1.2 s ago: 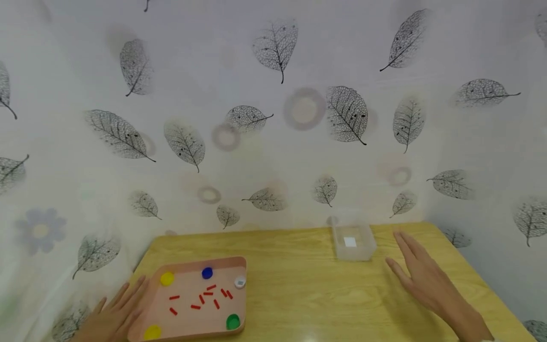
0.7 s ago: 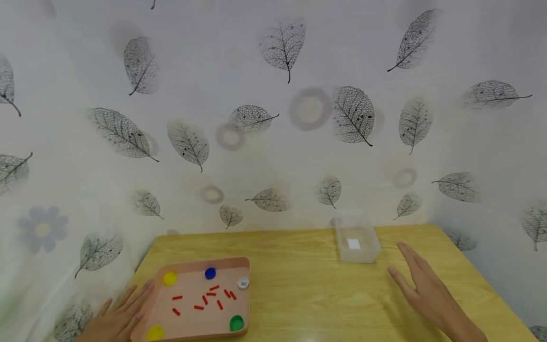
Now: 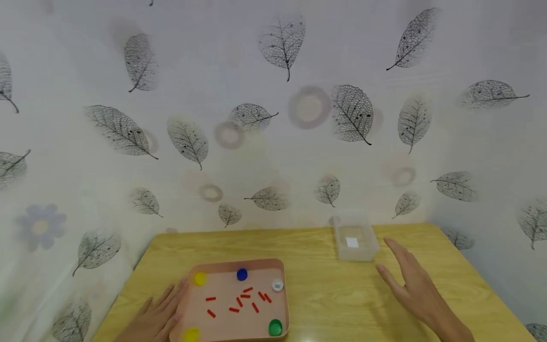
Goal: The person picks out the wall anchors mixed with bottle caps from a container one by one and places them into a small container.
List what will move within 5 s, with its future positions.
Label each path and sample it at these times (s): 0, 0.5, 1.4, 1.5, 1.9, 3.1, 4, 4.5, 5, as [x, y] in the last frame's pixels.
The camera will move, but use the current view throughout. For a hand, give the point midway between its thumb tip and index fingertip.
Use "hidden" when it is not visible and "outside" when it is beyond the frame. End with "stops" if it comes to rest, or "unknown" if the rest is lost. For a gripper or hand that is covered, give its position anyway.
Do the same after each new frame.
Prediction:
pink plastic tray: [232, 301] [262, 301] [302, 297] stops
red wall anchor: [268, 298] [268, 298] [268, 298] [268, 298] [268, 298] [268, 298] [321, 275] [322, 273] [333, 259]
left hand: [185, 302] [213, 297] [252, 293] stops
right hand: [381, 252] [370, 250] [350, 251] [350, 253] [349, 259] [331, 290] [333, 300] [334, 296] [343, 279]

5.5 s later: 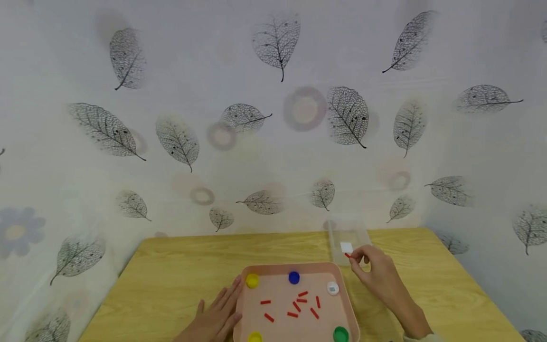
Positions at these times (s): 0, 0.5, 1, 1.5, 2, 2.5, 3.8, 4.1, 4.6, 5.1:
red wall anchor: [348, 256] [355, 244] [357, 242] [351, 240] [349, 241] hidden [342, 241] stops
right hand: [351, 261] [359, 250] [360, 246] [353, 244] [352, 245] [353, 245] [344, 264] [338, 275] [330, 288] [321, 306]

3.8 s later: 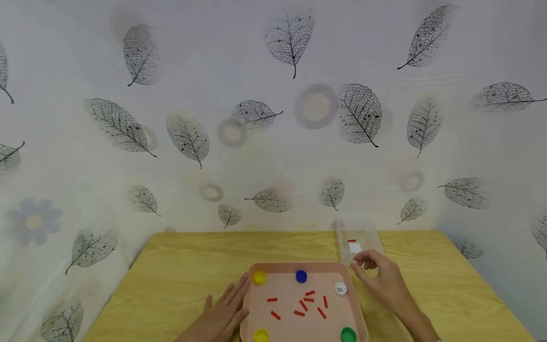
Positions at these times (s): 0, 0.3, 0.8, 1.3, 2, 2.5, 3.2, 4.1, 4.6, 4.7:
red wall anchor: [321, 313] [321, 313] [321, 313] [321, 313] [321, 313] [320, 316] [323, 309] [341, 285] [351, 266] [353, 263]
right hand: [354, 264] [348, 275] [340, 288] [330, 307] [323, 322] [322, 324] [330, 315] [347, 293] [357, 273] [359, 270]

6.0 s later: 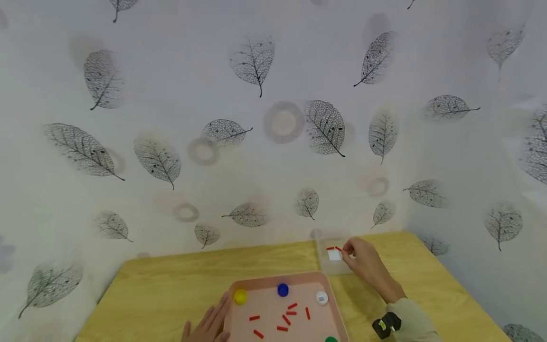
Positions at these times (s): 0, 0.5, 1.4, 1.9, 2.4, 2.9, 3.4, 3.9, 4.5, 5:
left hand: [234, 312] [235, 339] [230, 315] unknown
right hand: [344, 253] [344, 252] [342, 256] [335, 270] [319, 288] [311, 306] [306, 319] [308, 319] [306, 319] [308, 309]

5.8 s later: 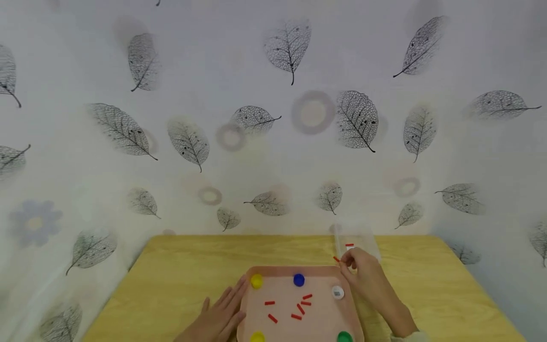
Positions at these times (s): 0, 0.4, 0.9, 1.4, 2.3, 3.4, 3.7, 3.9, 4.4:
red wall anchor: [337, 259] [347, 244] [354, 256] stops
right hand: [341, 265] [353, 249] [358, 248] [356, 251] [322, 287] [311, 299] [312, 300] [311, 299] [310, 290]

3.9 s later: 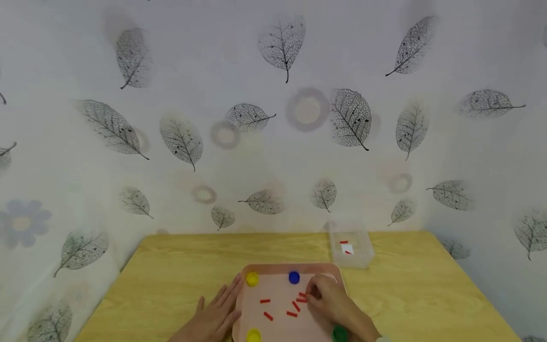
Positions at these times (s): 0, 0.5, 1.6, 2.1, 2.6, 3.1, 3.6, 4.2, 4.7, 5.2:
red wall anchor: [303, 294] [304, 286] [336, 263] [344, 249] [349, 241] [345, 240] [342, 251] stops
left hand: [241, 296] [241, 299] [243, 304] [242, 300] [243, 308] [242, 301] stops
right hand: [307, 296] [305, 287] [340, 266] [349, 254] [353, 244] [349, 244] [349, 243] [346, 244] [342, 258] [329, 273]

